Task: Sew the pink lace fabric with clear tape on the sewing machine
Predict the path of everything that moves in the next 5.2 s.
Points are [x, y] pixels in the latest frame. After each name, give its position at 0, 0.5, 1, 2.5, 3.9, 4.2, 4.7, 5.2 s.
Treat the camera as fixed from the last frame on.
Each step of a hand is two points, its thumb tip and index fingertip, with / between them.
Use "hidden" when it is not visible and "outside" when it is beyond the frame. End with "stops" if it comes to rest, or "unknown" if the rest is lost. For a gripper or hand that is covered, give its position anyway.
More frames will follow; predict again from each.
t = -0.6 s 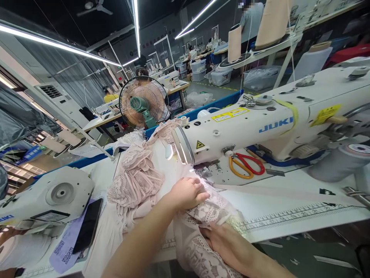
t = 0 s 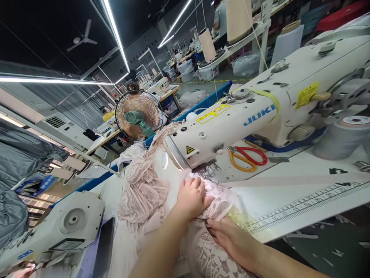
pink lace garment piece: [209, 232] [206, 227] [199, 231] [196, 216] [190, 206] [191, 212] [205, 213] [209, 212]
translucent tape strip: [272, 181] [272, 181] [272, 181] [266, 182] [264, 183] [264, 186] [265, 189] [268, 187]
left hand: [213, 197]/[205, 183] [209, 192]/[198, 177] [198, 198]/[203, 195] [198, 193]/[205, 189] [200, 208]/[198, 206] [187, 185]/[184, 189] [198, 198]/[201, 188] [207, 198]/[205, 192]
right hand: [206, 218]/[194, 210] [200, 214]/[203, 221] [211, 223]/[203, 219] [213, 204]/[206, 193] [211, 192]/[203, 190] [215, 212]/[209, 191] [218, 209]/[234, 223] [222, 203]/[216, 197]

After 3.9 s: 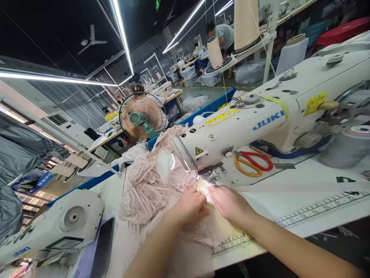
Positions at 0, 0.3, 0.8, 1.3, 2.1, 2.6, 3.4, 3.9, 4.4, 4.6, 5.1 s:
pink lace garment piece: [194, 208] [195, 214] [209, 216] [213, 215] [213, 213] [213, 213] [210, 208] [205, 199] [199, 194] [199, 191] [200, 190]
translucent tape strip: [272, 188] [272, 191] [273, 194] [275, 192] [274, 193] [274, 189] [273, 193] [276, 196] [273, 191] stops
left hand: [205, 211]/[202, 209] [191, 187]/[188, 192] [202, 201]/[206, 191] [211, 201]/[209, 195] [212, 194]/[207, 188] [212, 192]/[204, 185] [226, 223]/[212, 195] [218, 222]/[199, 190] [202, 205]/[188, 179] [199, 202]/[188, 177] [192, 189]/[186, 172]
right hand: [216, 195]/[208, 194] [221, 215]/[214, 194] [224, 213]/[240, 227] [227, 207]/[220, 201] [222, 200]/[215, 196] [220, 200]/[212, 196] [223, 201]/[215, 192] [223, 200]/[217, 193] [219, 196]/[212, 186] [218, 197]/[211, 186] [219, 196]/[212, 191]

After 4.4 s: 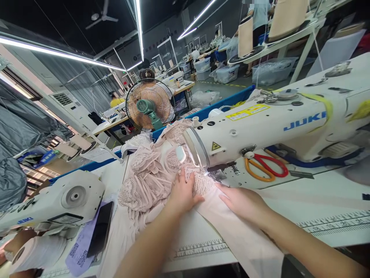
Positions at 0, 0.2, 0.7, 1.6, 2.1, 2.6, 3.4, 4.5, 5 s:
pink lace garment piece: [202, 189] [202, 187] [203, 186] [192, 171] [188, 168] [186, 164] [177, 147] hidden hidden
pink lace garment piece: hidden hidden hidden hidden hidden hidden hidden [152, 157] [166, 182]
translucent tape strip: [286, 197] [287, 196] [288, 195] [287, 195] [288, 196] [286, 195] [284, 193] [302, 189] [314, 196]
left hand: [204, 200]/[192, 173] [201, 197]/[192, 171] [195, 184]/[190, 166] [217, 200]/[217, 188] [222, 214]/[221, 200] [210, 200]/[216, 193] [202, 183]/[206, 179] unknown
right hand: [223, 194]/[216, 184] [223, 195]/[215, 183] [224, 195]/[216, 188] [228, 200]/[219, 194] [237, 210]/[228, 206] [231, 202]/[222, 198] [221, 195]/[213, 183] [234, 204]/[229, 206] [224, 199]/[222, 195]

